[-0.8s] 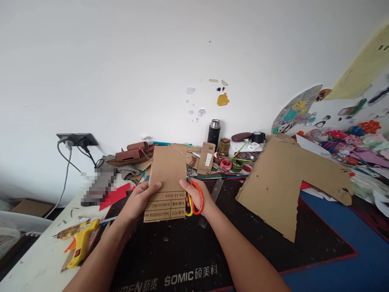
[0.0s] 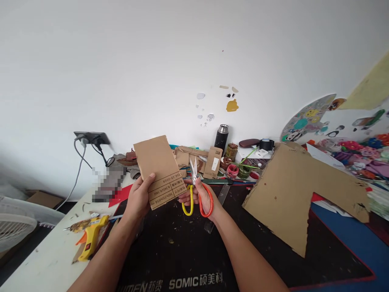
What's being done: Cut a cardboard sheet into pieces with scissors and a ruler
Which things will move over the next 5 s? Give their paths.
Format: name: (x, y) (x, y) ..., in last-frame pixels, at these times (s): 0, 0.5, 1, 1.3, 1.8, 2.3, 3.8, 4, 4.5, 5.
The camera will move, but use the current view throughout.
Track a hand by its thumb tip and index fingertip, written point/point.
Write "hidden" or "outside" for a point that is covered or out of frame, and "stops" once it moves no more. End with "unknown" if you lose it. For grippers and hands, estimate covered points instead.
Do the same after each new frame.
small printed cardboard piece: (160, 171) (162, 173) (161, 174) (162, 174) (163, 176) (163, 177) (157, 178) (168, 201) (173, 200) (173, 201)
red and yellow scissors: (196, 190) (194, 195) (192, 198) (191, 200) (192, 200) (192, 199) (199, 192) (199, 193) (201, 192) (202, 189)
left hand: (158, 173)/(156, 173) (158, 175)/(157, 171) (157, 177)/(157, 170) (159, 178)/(159, 170) (161, 178)/(160, 171) (161, 178)/(161, 172) (157, 177)/(156, 175) (164, 182)/(163, 185) (163, 177)/(163, 168) (175, 183)/(175, 179)
right hand: (197, 175)/(182, 184) (185, 186)/(186, 196) unknown

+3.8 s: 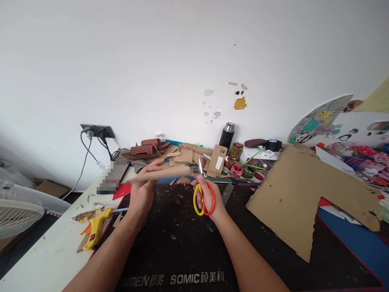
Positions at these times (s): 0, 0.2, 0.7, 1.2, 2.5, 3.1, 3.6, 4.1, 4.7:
small printed cardboard piece: (162, 174) (172, 198) (177, 197) (176, 198) (169, 183) (171, 185) stops
red and yellow scissors: (203, 190) (202, 191) (205, 190) (207, 187) (197, 190) (195, 198) stops
left hand: (161, 173)/(160, 171) (168, 178)/(167, 182) (167, 174)/(168, 164) (179, 180)/(179, 176) (162, 170)/(161, 166) (165, 170)/(162, 167) (166, 171)/(163, 168) stops
right hand: (198, 174)/(193, 185) (198, 175)/(193, 185) (195, 179)/(198, 191) (198, 176)/(201, 186) (192, 182)/(187, 192) (183, 191)/(188, 198) (182, 192)/(187, 198) (182, 190)/(190, 199) (183, 188)/(193, 201)

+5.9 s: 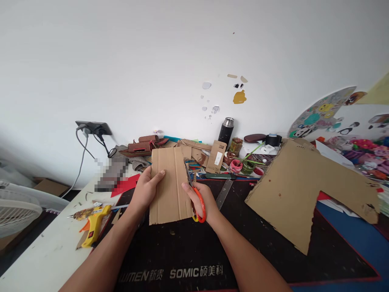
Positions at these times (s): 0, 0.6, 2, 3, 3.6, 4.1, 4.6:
small printed cardboard piece: (170, 185) (170, 185) (174, 187) (175, 187) (176, 186) (148, 158) (179, 180)
red and yellow scissors: (194, 195) (195, 196) hidden (199, 196) (202, 194) (204, 186) hidden
left hand: (166, 169)/(164, 167) (168, 169)/(165, 167) (171, 171)/(169, 168) (172, 172)/(170, 169) (171, 172)/(169, 169) (149, 164)/(143, 159) (173, 180)/(174, 182)

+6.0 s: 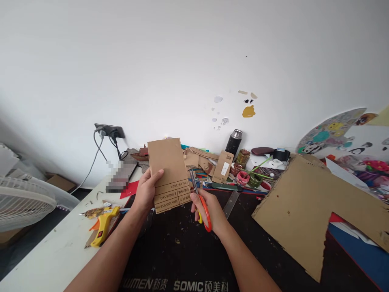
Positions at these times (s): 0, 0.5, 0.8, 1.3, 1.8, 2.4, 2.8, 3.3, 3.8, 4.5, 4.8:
right hand: (190, 193)/(188, 198) (188, 194)/(191, 204) (187, 194)/(191, 205) (186, 197)/(189, 205) (185, 197)/(193, 207) (186, 196)/(197, 208) (187, 195)/(198, 208) (186, 197)/(188, 203) (182, 202)/(186, 201) (181, 205)/(184, 203) (180, 206)/(183, 202)

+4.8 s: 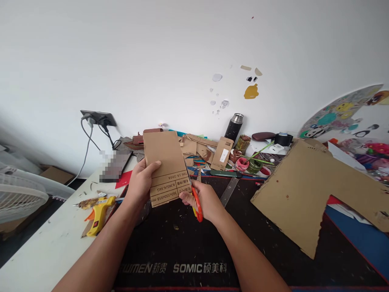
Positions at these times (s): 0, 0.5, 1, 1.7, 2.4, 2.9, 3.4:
right hand: (177, 195)/(180, 190) (180, 190)/(183, 194) (180, 186)/(190, 198) (182, 184)/(190, 198) (175, 193)/(182, 196) (184, 182)/(193, 199) (184, 182)/(193, 198)

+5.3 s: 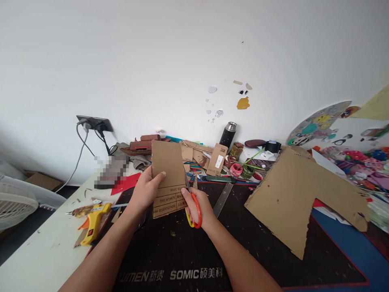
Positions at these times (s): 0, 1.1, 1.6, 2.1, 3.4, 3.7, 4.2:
left hand: (168, 170)/(166, 167) (167, 171)/(165, 168) (171, 174)/(169, 171) (169, 174)/(166, 171) (169, 174)/(165, 169) (169, 175)/(166, 169) (172, 177)/(170, 170)

